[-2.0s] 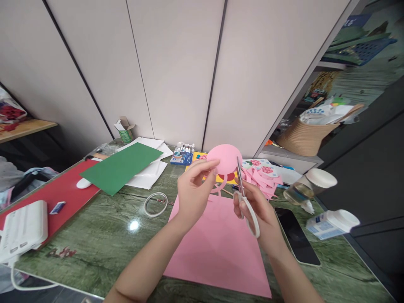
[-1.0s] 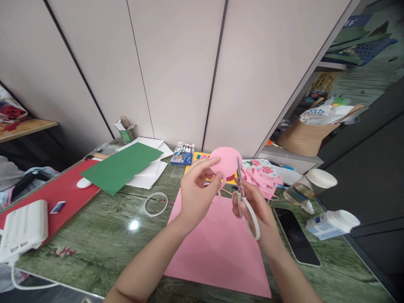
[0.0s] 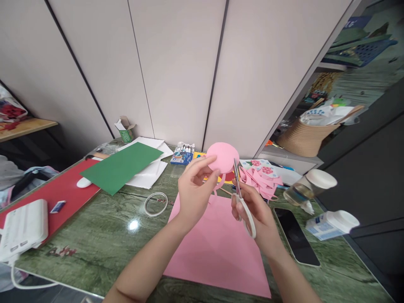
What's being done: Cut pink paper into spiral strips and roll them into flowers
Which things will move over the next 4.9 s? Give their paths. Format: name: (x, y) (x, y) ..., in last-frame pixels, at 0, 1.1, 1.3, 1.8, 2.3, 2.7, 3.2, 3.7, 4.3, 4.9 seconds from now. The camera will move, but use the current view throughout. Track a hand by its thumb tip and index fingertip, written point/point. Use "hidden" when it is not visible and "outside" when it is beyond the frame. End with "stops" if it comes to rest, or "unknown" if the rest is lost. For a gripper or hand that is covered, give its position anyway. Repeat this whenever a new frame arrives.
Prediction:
left hand: (219, 171)/(217, 157) (216, 171)/(219, 163) (218, 172)/(219, 163) (220, 176)/(223, 166) (216, 171)/(219, 165) (219, 173)/(218, 161) (218, 174)/(219, 163) (215, 171)/(217, 161) (222, 174)/(221, 162) (214, 170)/(217, 162)

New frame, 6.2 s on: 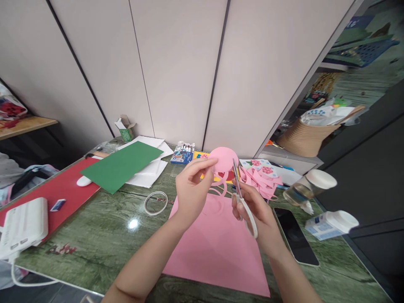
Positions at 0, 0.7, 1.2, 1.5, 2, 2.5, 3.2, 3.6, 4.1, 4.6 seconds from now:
left hand: (213, 168)/(218, 161) (220, 172)/(220, 159) (216, 171)/(220, 164) (218, 170)/(216, 157) (222, 174)/(221, 160) (218, 171)/(222, 164) (220, 172)/(220, 160) (218, 173)/(222, 163) (214, 169)/(219, 164) (222, 174)/(224, 162)

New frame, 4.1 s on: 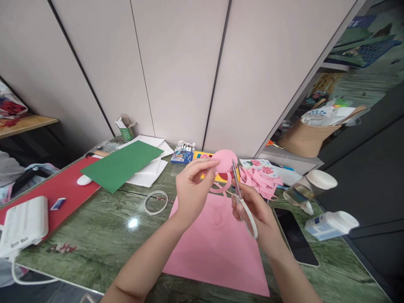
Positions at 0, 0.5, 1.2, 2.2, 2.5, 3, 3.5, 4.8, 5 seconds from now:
left hand: (214, 169)/(219, 164) (222, 174)/(224, 162) (213, 169)/(218, 161) (222, 174)/(223, 162) (217, 171)/(220, 165) (215, 169)/(215, 157) (222, 174)/(222, 161) stops

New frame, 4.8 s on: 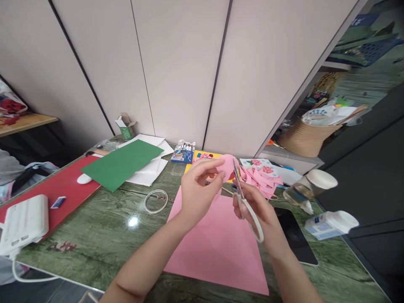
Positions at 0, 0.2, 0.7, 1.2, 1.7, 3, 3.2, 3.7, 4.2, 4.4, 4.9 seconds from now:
left hand: (224, 173)/(226, 162) (222, 172)/(225, 164) (217, 168)/(220, 163) (221, 172)/(223, 161) (219, 170)/(223, 163) (221, 171)/(221, 160) (222, 171)/(222, 160) (219, 169)/(218, 157) (214, 166)/(216, 157) (219, 168)/(217, 155) (223, 173)/(226, 160)

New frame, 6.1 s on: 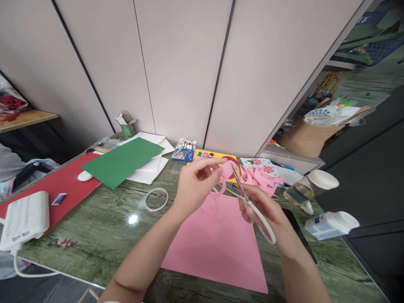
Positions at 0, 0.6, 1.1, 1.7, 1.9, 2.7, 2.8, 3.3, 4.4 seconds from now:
pink paper circle spiral: (226, 171) (222, 171) (226, 167) (227, 169) (226, 169) (223, 172) (223, 172) (220, 168) (207, 211)
white-handled scissors: (247, 200) (247, 202) (247, 199) (247, 201) (247, 201) (246, 204) (246, 204) (249, 201) (243, 213)
left hand: (219, 170)/(226, 163) (217, 167)/(221, 159) (222, 168)/(223, 159) (225, 172)/(227, 162) (224, 171)/(225, 161) (217, 169)/(220, 159) (216, 169)/(220, 160) (218, 166)/(219, 162) (205, 217)/(200, 205)
right hand: (245, 204)/(237, 187) (246, 207)/(236, 191) (245, 206)/(237, 187) (244, 206)/(236, 187) (245, 207)/(237, 188) (244, 210)/(234, 192) (245, 210)/(234, 192) (250, 210)/(239, 192) (242, 222)/(241, 215)

